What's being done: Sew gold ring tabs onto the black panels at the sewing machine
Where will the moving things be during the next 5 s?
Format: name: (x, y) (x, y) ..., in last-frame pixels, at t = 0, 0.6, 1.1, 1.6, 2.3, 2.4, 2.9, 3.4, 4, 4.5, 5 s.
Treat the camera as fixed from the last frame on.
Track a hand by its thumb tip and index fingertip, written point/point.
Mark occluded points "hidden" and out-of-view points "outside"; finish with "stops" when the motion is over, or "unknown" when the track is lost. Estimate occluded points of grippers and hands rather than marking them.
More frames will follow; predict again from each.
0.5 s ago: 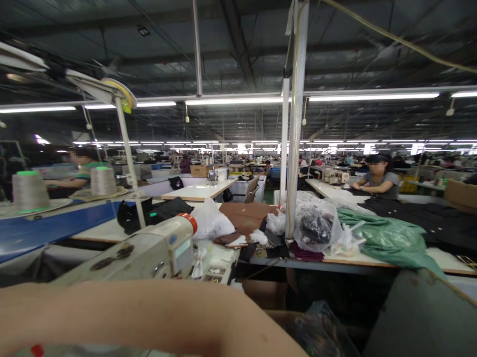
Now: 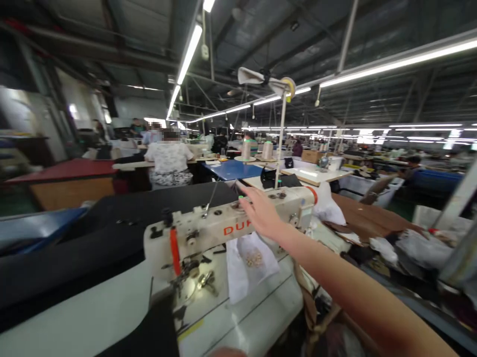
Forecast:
right hand: (240, 200)/(237, 191) outside outside outside outside outside outside outside outside outside outside

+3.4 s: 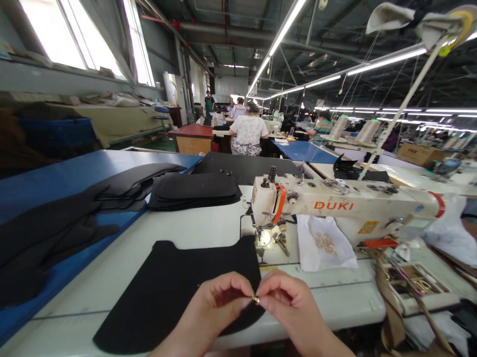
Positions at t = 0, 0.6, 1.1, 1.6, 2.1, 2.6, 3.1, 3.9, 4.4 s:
black tab with gold ring: (255, 298) (252, 305) (246, 309) (248, 301) (250, 288) (247, 286) (251, 287) (251, 289) (252, 296)
left hand: (256, 305)/(250, 304) (244, 311)/(247, 305) (252, 308)/(248, 306) (244, 303)/(243, 301) (252, 295)/(245, 290) (248, 291)/(239, 290) (248, 291)/(244, 287) (247, 294)/(244, 292) (249, 299)/(246, 298)
right hand: (259, 302)/(259, 301) (256, 307)/(257, 305) (252, 306)/(253, 309) (255, 304)/(252, 311) (257, 291)/(258, 299) (249, 288)/(251, 292) (252, 289)/(250, 288) (256, 291)/(249, 294) (259, 295)/(253, 301)

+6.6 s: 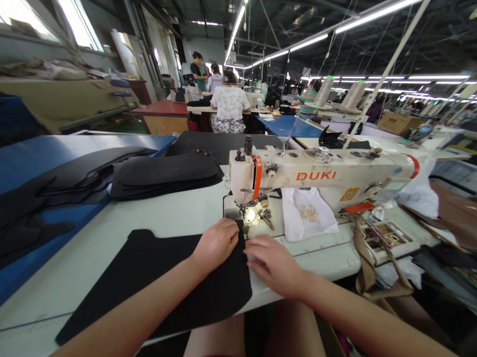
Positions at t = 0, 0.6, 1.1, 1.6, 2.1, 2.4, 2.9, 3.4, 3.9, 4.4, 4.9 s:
black fabric panel: (164, 279) (165, 275) (166, 274) (166, 273) (166, 274) (165, 274) (165, 274) (166, 273) (167, 272) (168, 270) (177, 254)
black tab with gold ring: (241, 229) (241, 229) (241, 229) (241, 228) (241, 228) (240, 227) (239, 228) (240, 229) (240, 228) (240, 226) (242, 216)
left hand: (237, 231)/(239, 238) (240, 233)/(236, 242) (242, 234)/(240, 240) (242, 234)/(240, 241) (241, 233)/(241, 239) (240, 233)/(241, 238) (233, 238)/(241, 234) (235, 238)/(242, 236) (235, 237)/(242, 235) (235, 234)/(242, 232) (240, 223)/(244, 222)
right hand: (249, 265)/(242, 255) (244, 264)/(238, 261) (244, 257)/(239, 256) (243, 256)/(239, 256) (244, 250)/(240, 244) (243, 249)/(241, 244) (242, 245)/(240, 244) (242, 252)/(239, 250) (242, 250)/(240, 247) (243, 245)/(240, 243) (246, 231)/(244, 230)

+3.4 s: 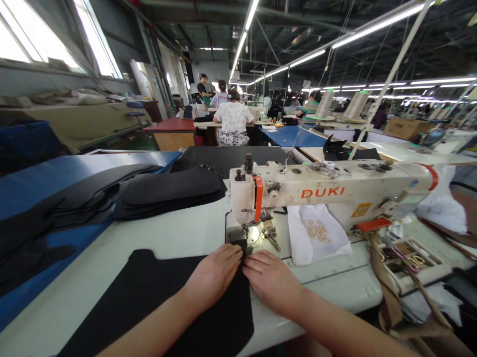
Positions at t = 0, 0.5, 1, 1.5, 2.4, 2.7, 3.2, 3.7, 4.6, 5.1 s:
black fabric panel: (164, 304) (164, 304) (166, 301) (177, 281) (181, 274) (180, 275) (179, 281) (178, 278) stops
black tab with gold ring: (244, 251) (244, 250) (244, 247) (247, 235) stops
left hand: (239, 262)/(246, 259) (239, 261)/(247, 257) (238, 258)/(246, 254) (244, 244)/(248, 242) (244, 240)/(249, 238) stops
right hand: (246, 278)/(243, 275) (247, 276)/(244, 272) (247, 269)/(245, 266) (251, 251)/(248, 250) (252, 249)/(249, 249) (252, 249)/(249, 249) (251, 251)/(248, 250) (251, 256)/(248, 256) stops

